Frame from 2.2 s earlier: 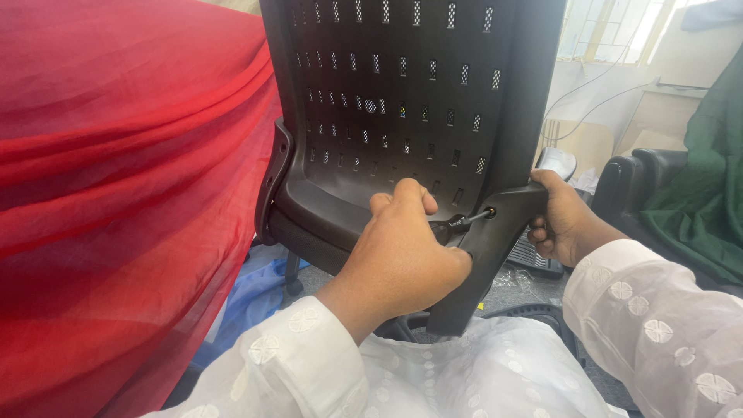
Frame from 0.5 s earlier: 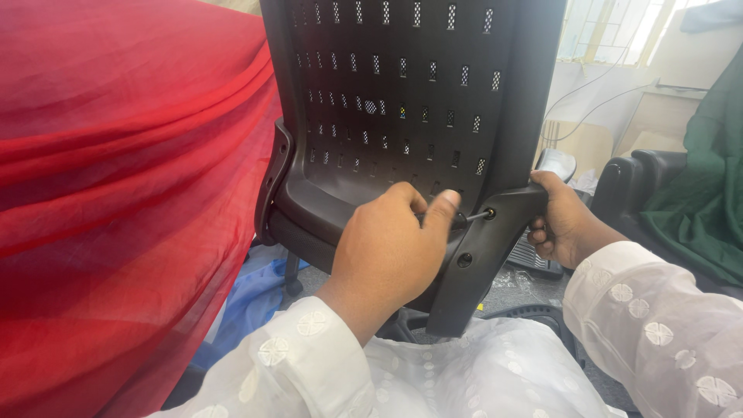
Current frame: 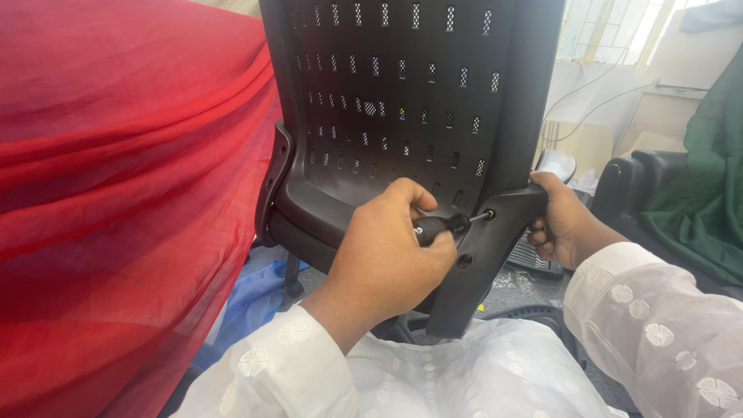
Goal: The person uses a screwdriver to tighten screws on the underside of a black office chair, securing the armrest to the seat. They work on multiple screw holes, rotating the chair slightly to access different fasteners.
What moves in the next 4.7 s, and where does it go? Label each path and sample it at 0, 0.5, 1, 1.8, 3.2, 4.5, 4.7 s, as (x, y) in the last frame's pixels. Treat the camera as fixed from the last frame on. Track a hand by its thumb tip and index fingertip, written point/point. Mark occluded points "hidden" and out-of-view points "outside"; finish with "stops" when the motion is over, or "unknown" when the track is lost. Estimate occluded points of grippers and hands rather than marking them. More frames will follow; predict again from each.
black-handled screwdriver: (447, 225) (451, 223) (448, 217) (455, 234) (452, 218) (468, 214) (473, 217)
black office chair with perforated back: (395, 153) (395, 153) (395, 153) (395, 153) (404, 155) (414, 155) (416, 155)
small brass screw: (490, 215) (491, 213) (492, 213) (489, 217) (501, 213) (518, 213) hidden
left hand: (447, 235)/(426, 207) (464, 240)/(413, 195) (439, 216)/(418, 208) (454, 257)/(445, 224) (444, 214)/(433, 205) (448, 183)/(435, 199) (467, 194)/(447, 209)
right hand: (536, 174)/(534, 207) (538, 173)/(532, 206) (538, 172)/(535, 205) (536, 175)/(531, 207) (561, 162)/(593, 153) (531, 202)/(554, 178) (508, 227)/(514, 208)

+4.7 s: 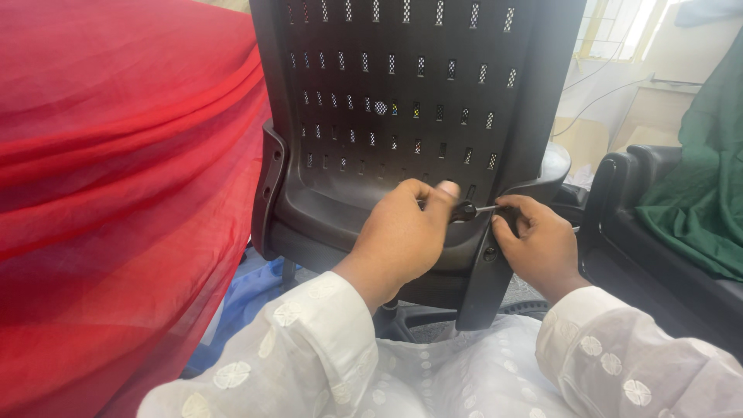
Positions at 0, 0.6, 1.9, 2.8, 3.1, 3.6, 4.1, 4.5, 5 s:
black-handled screwdriver: (461, 211) (459, 206) (485, 220) (491, 223) (495, 226) (481, 215) (490, 215) (478, 217) (492, 236)
left hand: (454, 189)/(435, 205) (488, 206)/(436, 220) (500, 240)/(461, 228) (526, 235)/(473, 243) (522, 259)/(474, 196) (506, 226)/(460, 231) (496, 237)/(483, 194) (501, 226)/(458, 228) (533, 253)/(469, 213)
right hand: (496, 221)/(502, 202) (503, 212)/(507, 208) (505, 226)/(504, 199) (512, 224)/(515, 201) (503, 217)/(509, 209) (513, 220)/(511, 195) (509, 215)/(508, 202) (509, 218)/(509, 225) (509, 204)/(497, 205)

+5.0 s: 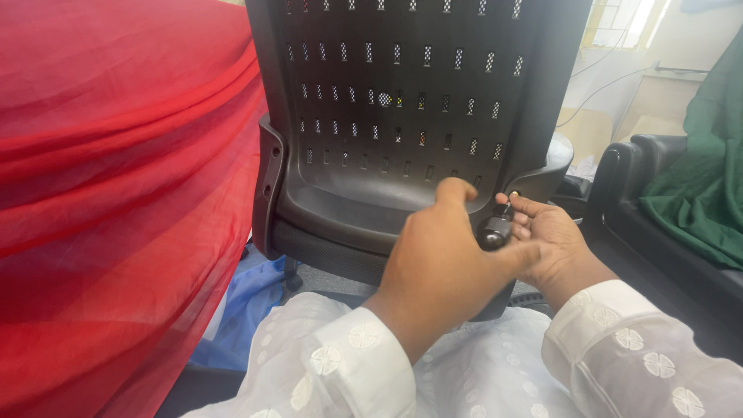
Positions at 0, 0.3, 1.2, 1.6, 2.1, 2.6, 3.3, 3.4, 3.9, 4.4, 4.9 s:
black-handled screwdriver: (498, 228) (513, 228) (513, 232) (502, 222) (512, 225) (495, 216) (500, 222) (495, 220) (498, 232) (497, 223) (501, 235)
left hand: (541, 244)/(474, 204) (527, 253)/(502, 220) (529, 262)/(500, 223) (550, 235)/(490, 245) (529, 257)/(522, 208) (531, 215)/(476, 246) (523, 234)/(473, 243) (519, 219)/(469, 249) (518, 242)/(466, 237) (520, 224)/(467, 258) (528, 246)/(466, 232)
right hand: (513, 195)/(500, 196) (512, 194)/(503, 202) (513, 195)/(497, 206) (518, 201)/(497, 201) (511, 199)/(491, 200) (504, 199)/(495, 197) (513, 201)/(499, 214) (507, 188)/(498, 203) (513, 206)/(516, 214) (509, 196)/(508, 208) (518, 213)/(510, 214)

